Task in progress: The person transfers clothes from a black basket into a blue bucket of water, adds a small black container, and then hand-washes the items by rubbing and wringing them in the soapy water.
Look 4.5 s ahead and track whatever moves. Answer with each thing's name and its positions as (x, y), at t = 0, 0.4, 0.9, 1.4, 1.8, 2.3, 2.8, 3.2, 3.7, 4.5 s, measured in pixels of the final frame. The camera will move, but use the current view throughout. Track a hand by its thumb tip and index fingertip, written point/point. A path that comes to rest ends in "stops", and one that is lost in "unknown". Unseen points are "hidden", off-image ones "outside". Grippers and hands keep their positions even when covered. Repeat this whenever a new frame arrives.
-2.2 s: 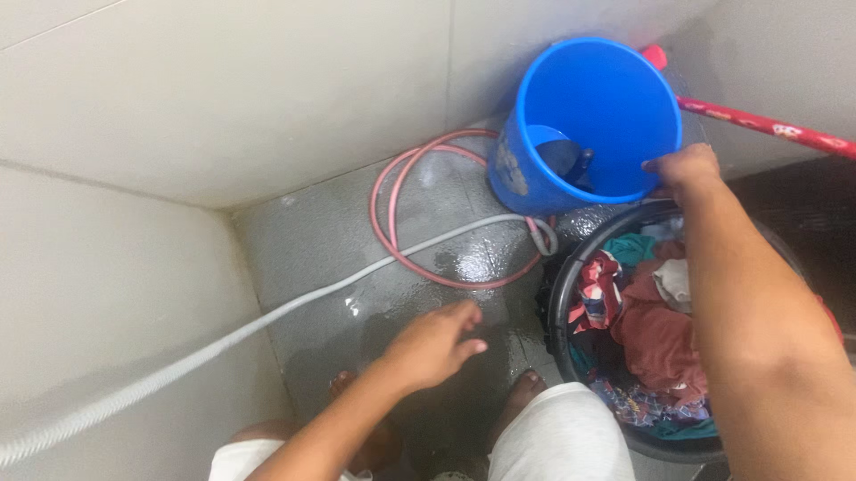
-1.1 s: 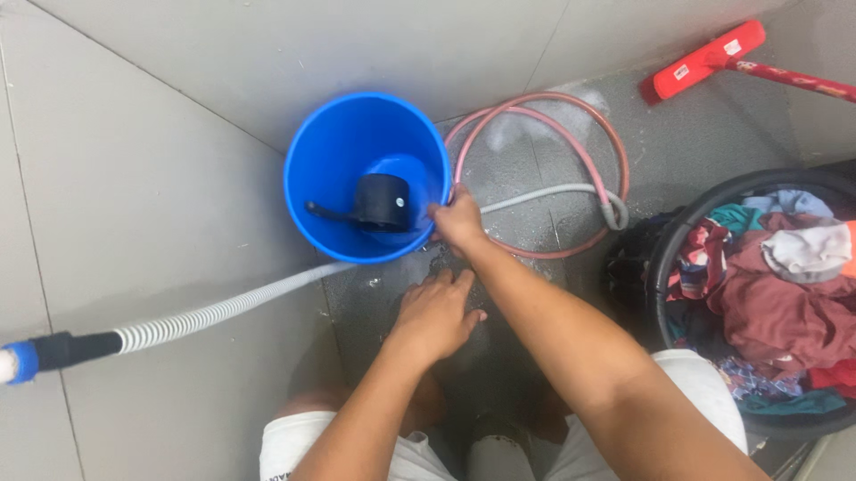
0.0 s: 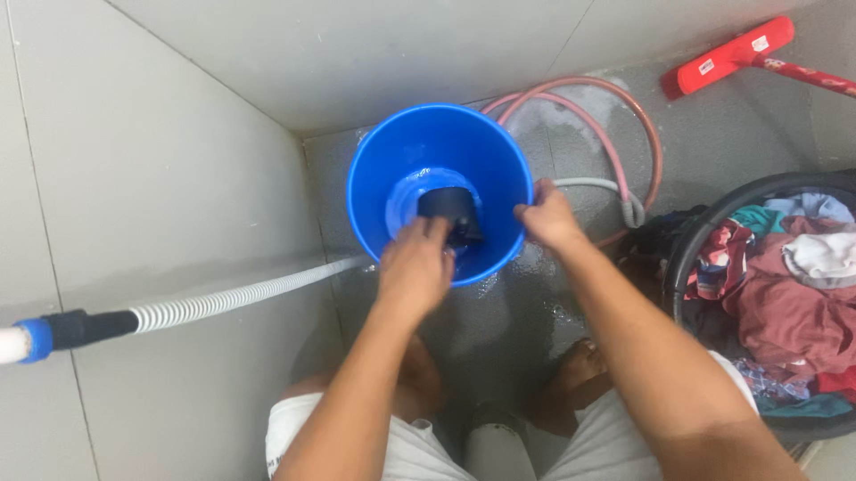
blue plastic bucket: (439, 194) (447, 251) (479, 280) (467, 272) (444, 267) (429, 255) stops
black water dipper: (449, 214) (472, 241) (491, 289) (346, 124) (358, 143) (354, 157) (365, 149) stops
pink hose: (582, 118) (582, 118) (582, 118) (582, 118) (582, 118) (582, 118) (566, 115) (519, 90) (558, 250) (617, 266)
left hand: (450, 254)/(446, 224) (479, 288)/(493, 246) (474, 256)/(465, 244) (345, 165)/(333, 161) (322, 186)/(313, 186) (332, 204)/(313, 214) (346, 114)/(327, 101) (471, 169)/(463, 146) (423, 160)/(392, 139) (462, 98)/(461, 81)
right hand: (516, 208)/(524, 195) (527, 254)/(535, 236) (547, 272)/(550, 259) (533, 273)/(538, 260) (515, 274)/(520, 255) (534, 267)/(535, 254) (512, 235)/(511, 222) (545, 115)/(543, 87) outside/(834, 3) outside

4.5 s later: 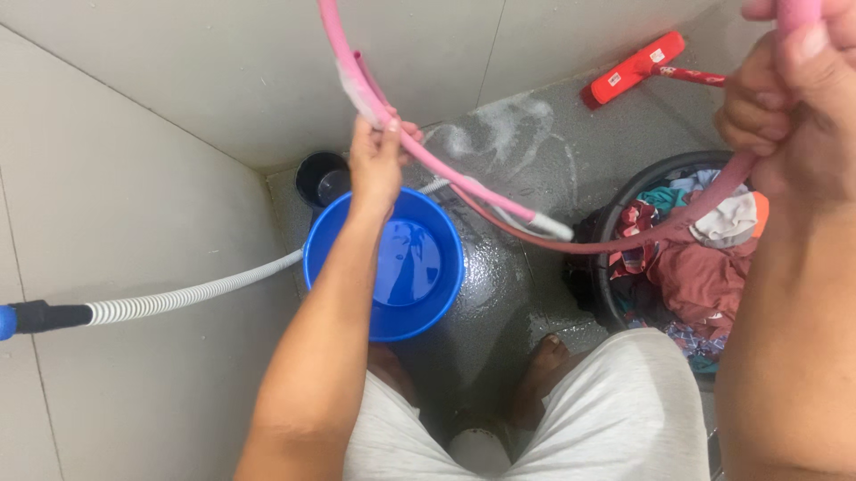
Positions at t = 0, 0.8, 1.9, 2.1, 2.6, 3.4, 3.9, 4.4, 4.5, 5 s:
blue plastic bucket: (385, 263) (385, 263) (385, 263) (385, 263) (385, 263) (385, 263) (385, 263) (385, 263) (384, 252) (380, 234)
pink hose: (535, 238) hidden (466, 177) (545, 239) (613, 226) (406, 142) (482, 144) (408, 123) (401, 129) (345, 198)
left hand: (394, 120)/(393, 107) (554, 309)/(565, 263) (395, 96)/(422, 97) (486, 172)/(494, 135) (542, 290)/(532, 273) (398, 192)/(413, 212) (452, 271)/(450, 276) (366, 256)/(355, 266) (360, 259)/(347, 268) (223, 206)/(212, 205)

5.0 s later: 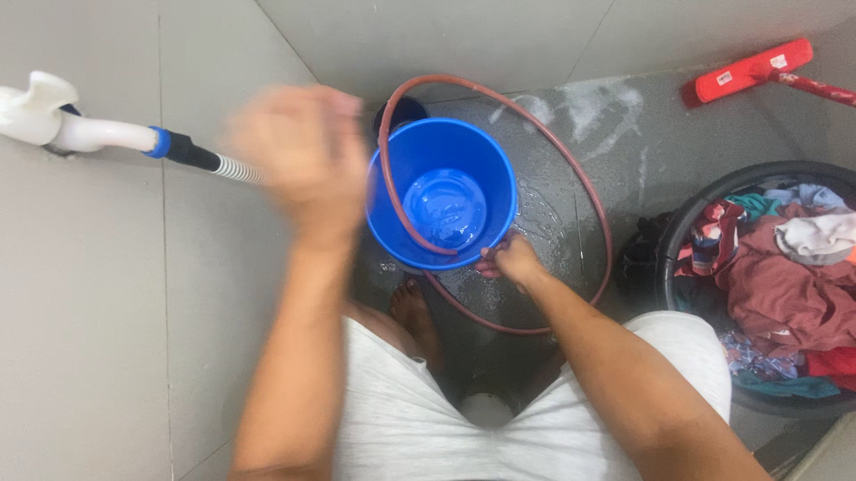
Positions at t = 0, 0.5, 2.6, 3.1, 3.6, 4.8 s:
blue plastic bucket: (441, 194) (437, 198) (486, 173) (544, 196) (579, 222) (518, 177)
pink hose: (468, 86) (468, 86) (468, 86) (468, 86) (468, 86) (390, 176)
left hand: (336, 113)/(326, 109) (26, 80)/(27, 64) unknown
right hand: (486, 249)/(491, 240) (498, 244)/(521, 219) (544, 223)/(547, 213) (592, 246)/(598, 238) (612, 275)/(617, 274) (549, 233)/(569, 228)

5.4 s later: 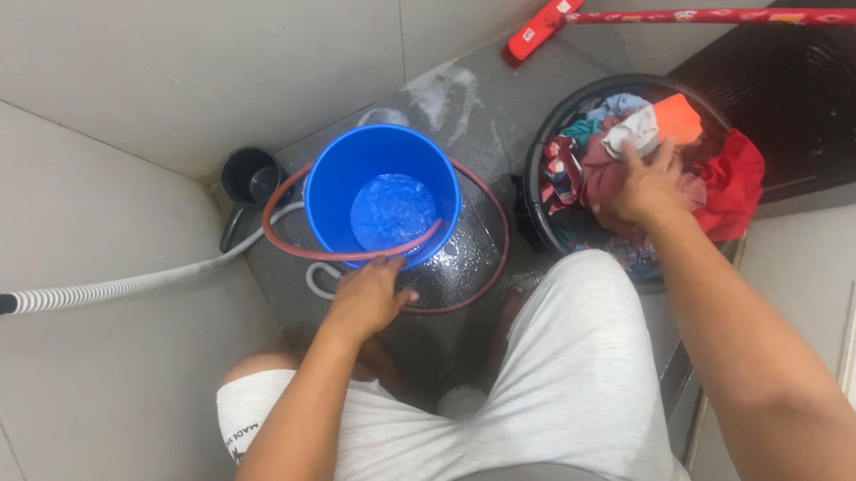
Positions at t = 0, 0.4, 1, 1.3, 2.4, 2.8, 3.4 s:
pink hose: (288, 247) (287, 248) (277, 242) (277, 242) (282, 258) (285, 263) (283, 271)
dusty red and white clothes bunch: (631, 174) (632, 158) (614, 98) (413, 140) (396, 213) stops
teal, black and floral clothes bunch: (622, 247) (622, 247) (622, 247) (622, 247) (637, 192) hidden hidden
left hand: (413, 296)/(399, 256) (425, 279)/(415, 243) (414, 232)/(394, 191) (394, 213)/(367, 182) (400, 294)/(394, 256) (382, 279)/(398, 251) (387, 281)/(401, 265)
right hand: (599, 209)/(619, 146) (633, 186)/(654, 167) (673, 102)/(659, 66) (444, 139)/(452, 102) (650, 205)/(672, 173) unknown

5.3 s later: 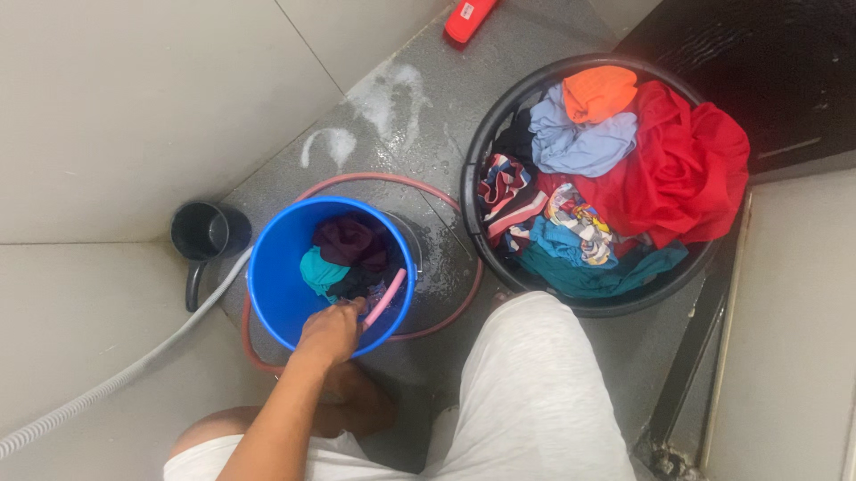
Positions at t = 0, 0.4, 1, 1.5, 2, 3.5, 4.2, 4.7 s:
blue plastic bucket: (332, 277) (332, 277) (332, 277) (332, 277) (332, 277) (332, 277) (333, 303) (364, 306)
black rectangular washboard basin: (762, 73) (792, 101) (843, 344) (470, 115) hidden (363, 140) stops
left hand: (364, 325)/(362, 305) (364, 326)/(365, 311) (370, 334)/(369, 309) (372, 328)/(369, 302) (380, 336)/(376, 309) (379, 369)/(377, 334) (374, 387)/(375, 342) (357, 373)/(368, 352)
right hand: (800, 153)/(828, 141) (832, 145)/outside (795, 248)/(820, 232) (576, 159)/(593, 131) unknown

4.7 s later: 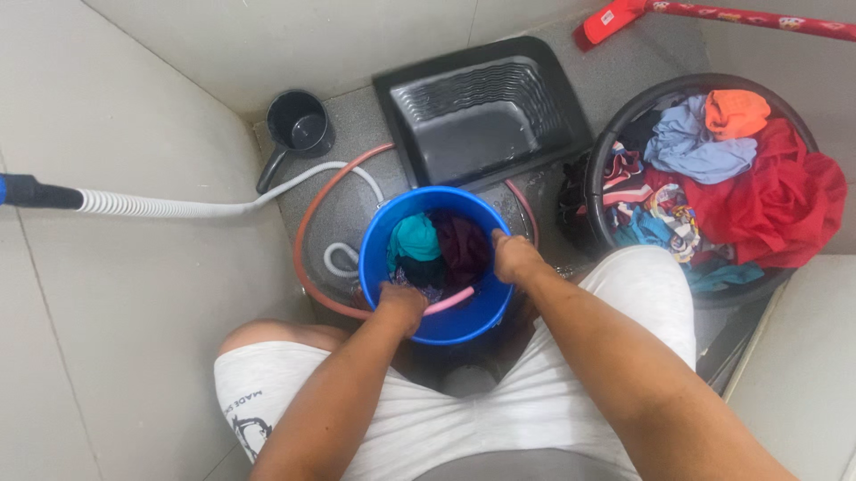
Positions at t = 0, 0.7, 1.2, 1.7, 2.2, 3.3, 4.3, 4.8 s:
blue plastic bucket: (436, 265) (446, 256) (456, 243) (452, 259) (452, 259) (452, 259) (421, 272) (413, 275)
pink hose: (301, 271) (308, 267) (316, 261) (297, 285) (306, 294) (331, 298) (365, 349) (313, 318)
left hand: (403, 327)/(414, 313) (418, 327)/(434, 298) (432, 284)/(434, 276) (433, 283)/(429, 280) (446, 291)/(444, 287) (468, 314)/(460, 303) (357, 286)/(336, 270) (451, 328)/(442, 308)
right hand: (508, 262)/(498, 241) (517, 244)/(501, 220) (511, 277)/(523, 238) (462, 290)/(461, 260) (457, 289)/(464, 278) (464, 276)/(471, 274) (439, 285)/(458, 279) (483, 274)/(489, 258)

